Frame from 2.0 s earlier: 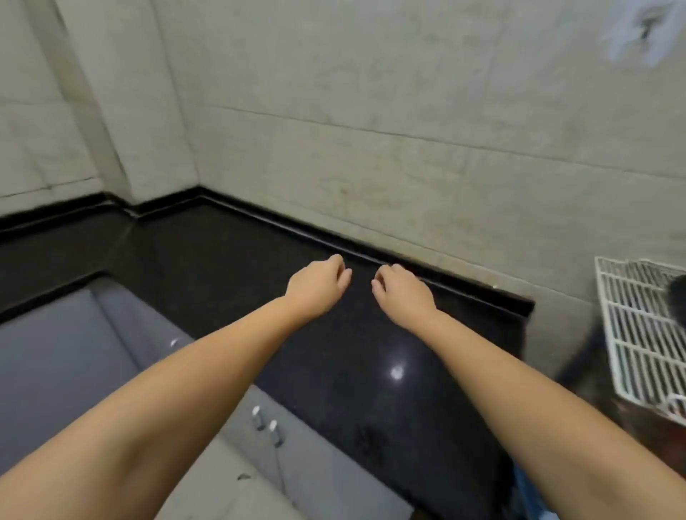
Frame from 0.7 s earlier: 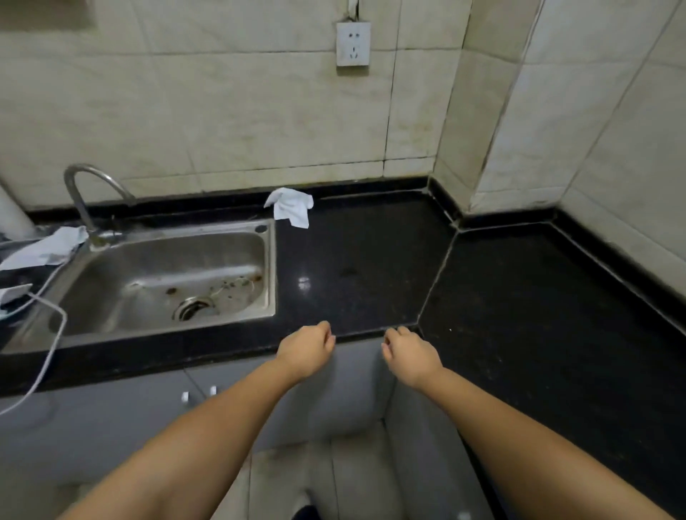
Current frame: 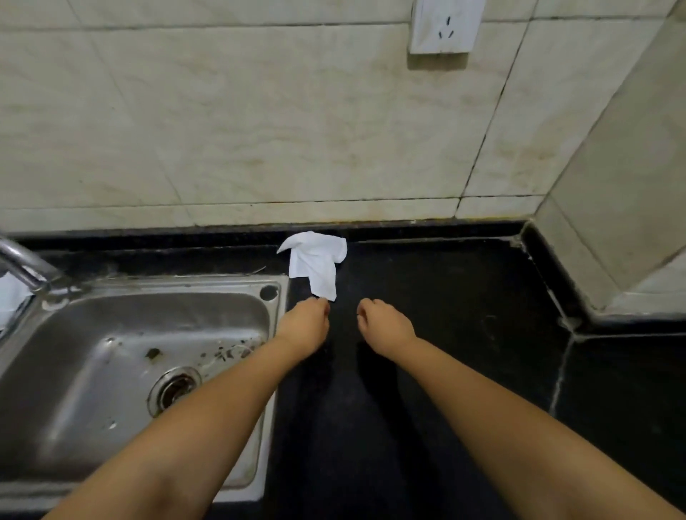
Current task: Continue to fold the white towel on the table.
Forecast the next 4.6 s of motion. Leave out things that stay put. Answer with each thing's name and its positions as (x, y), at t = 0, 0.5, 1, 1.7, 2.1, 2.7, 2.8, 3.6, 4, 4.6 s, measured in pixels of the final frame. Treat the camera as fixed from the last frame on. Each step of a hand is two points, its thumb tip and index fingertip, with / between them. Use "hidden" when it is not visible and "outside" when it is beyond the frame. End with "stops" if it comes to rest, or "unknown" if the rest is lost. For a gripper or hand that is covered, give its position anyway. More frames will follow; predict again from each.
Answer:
white towel: (315, 259) (314, 259) (327, 278) (504, 305) (460, 391) (454, 379) (453, 378) (453, 385) (465, 380) (494, 395)
left hand: (323, 314)/(323, 313) (318, 295)/(325, 286) (374, 280)/(368, 282) (440, 261)/(436, 273) (403, 369)/(398, 376) (396, 339)/(393, 343) (395, 339)/(393, 336) (388, 356)/(389, 356) (400, 343)/(405, 337) (511, 351)/(504, 355)
right hand: (360, 316)/(363, 315) (335, 296)/(328, 288) (380, 278)/(381, 280) (614, 284)/(617, 293) (538, 415)/(545, 426) (513, 359)/(517, 367) (510, 359)/(515, 366) (377, 419)/(395, 404) (413, 395)/(419, 404) (531, 408)/(532, 420)

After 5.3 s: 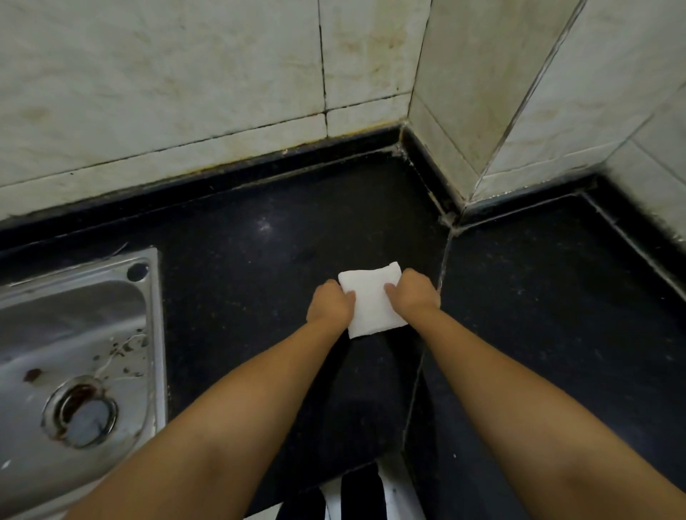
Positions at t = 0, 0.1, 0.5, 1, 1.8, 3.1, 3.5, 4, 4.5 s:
white towel: (372, 300) (374, 297) (404, 286) outside hidden hidden hidden hidden hidden
left hand: (352, 288)/(339, 292) (348, 283)/(343, 290) (374, 265)/(373, 266) outside unknown
right hand: (389, 282)/(405, 279) (390, 281)/(404, 281) (419, 288)/(420, 289) outside unknown

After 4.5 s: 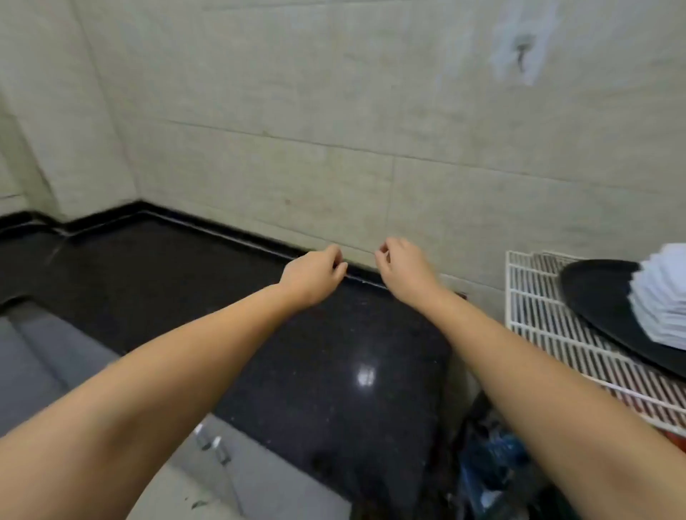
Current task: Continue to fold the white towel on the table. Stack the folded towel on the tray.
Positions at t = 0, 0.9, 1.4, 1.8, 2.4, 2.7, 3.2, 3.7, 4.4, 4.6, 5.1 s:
left hand: (352, 259)/(343, 262) outside outside outside outside outside outside outside outside outside outside
right hand: (384, 249)/(390, 255) outside outside outside outside outside outside outside outside outside outside

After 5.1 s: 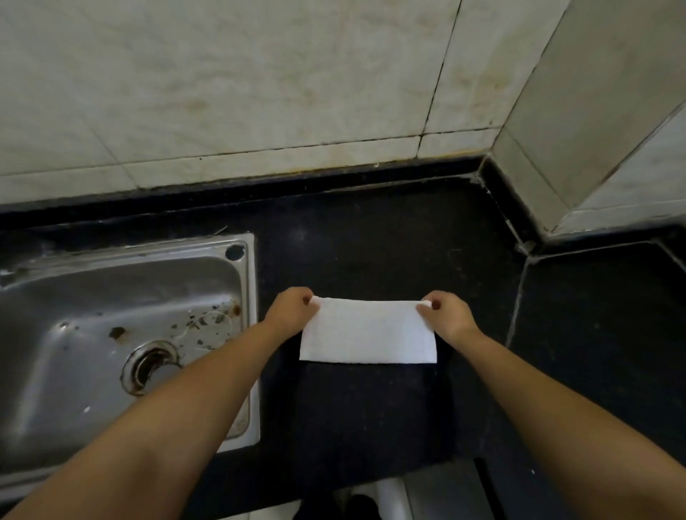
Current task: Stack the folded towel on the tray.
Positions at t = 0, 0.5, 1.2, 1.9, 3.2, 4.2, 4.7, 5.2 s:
white towel: (369, 331) (360, 337) (372, 331) (399, 336) (468, 336) hidden hidden hidden
left hand: (311, 304)/(311, 311) (308, 316)/(310, 313) (315, 307)/(321, 303) (415, 292)/(406, 301) (434, 309)/(441, 305) unknown
right hand: (420, 304)/(420, 307) (359, 328)/(359, 322) (328, 358)/(331, 358) (430, 344)/(435, 354) (492, 321)/(477, 324) unknown

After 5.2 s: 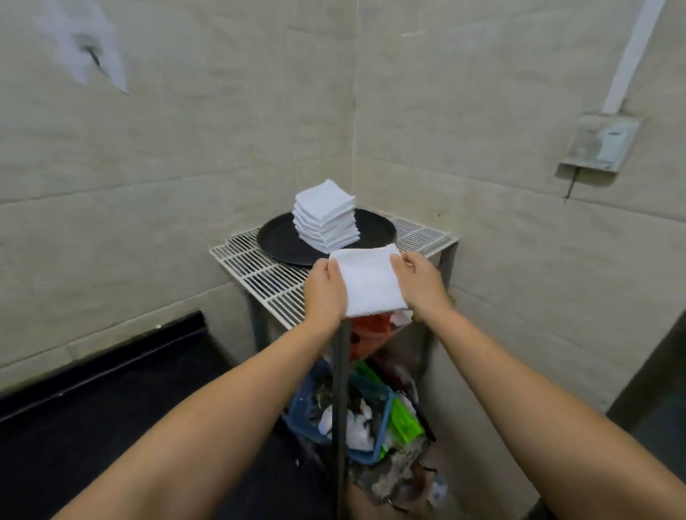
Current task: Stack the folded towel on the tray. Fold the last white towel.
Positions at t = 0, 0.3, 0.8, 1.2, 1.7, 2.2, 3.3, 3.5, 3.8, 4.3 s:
white towel: (369, 281) (342, 197) (328, 191) (331, 193) (331, 193) hidden hidden hidden hidden hidden
left hand: (331, 262)/(338, 281) (307, 192)/(315, 203) (294, 195)/(303, 201) (295, 194)/(300, 207) (197, 256)/(193, 272) unknown
right hand: (395, 256)/(396, 273) (353, 180)/(354, 195) (328, 181)/(341, 185) (333, 173)/(340, 183) (228, 228)/(232, 236) unknown

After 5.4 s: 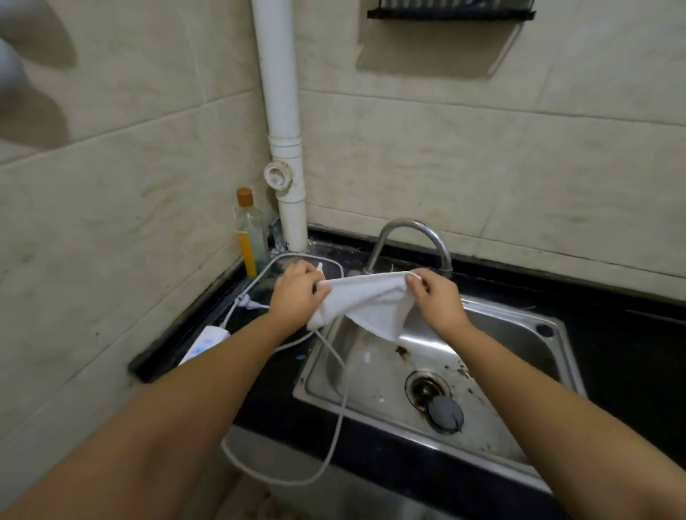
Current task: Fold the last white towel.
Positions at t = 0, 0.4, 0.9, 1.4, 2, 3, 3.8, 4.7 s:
white towel: (367, 302) (544, 394) outside outside outside outside outside outside
left hand: (328, 285)/(321, 291) (486, 341)/(473, 355) outside outside (676, 396)/(671, 402) (671, 412)/(664, 402) outside outside
right hand: (408, 276)/(401, 280) (669, 375)/(644, 377) outside outside outside outside outside outside

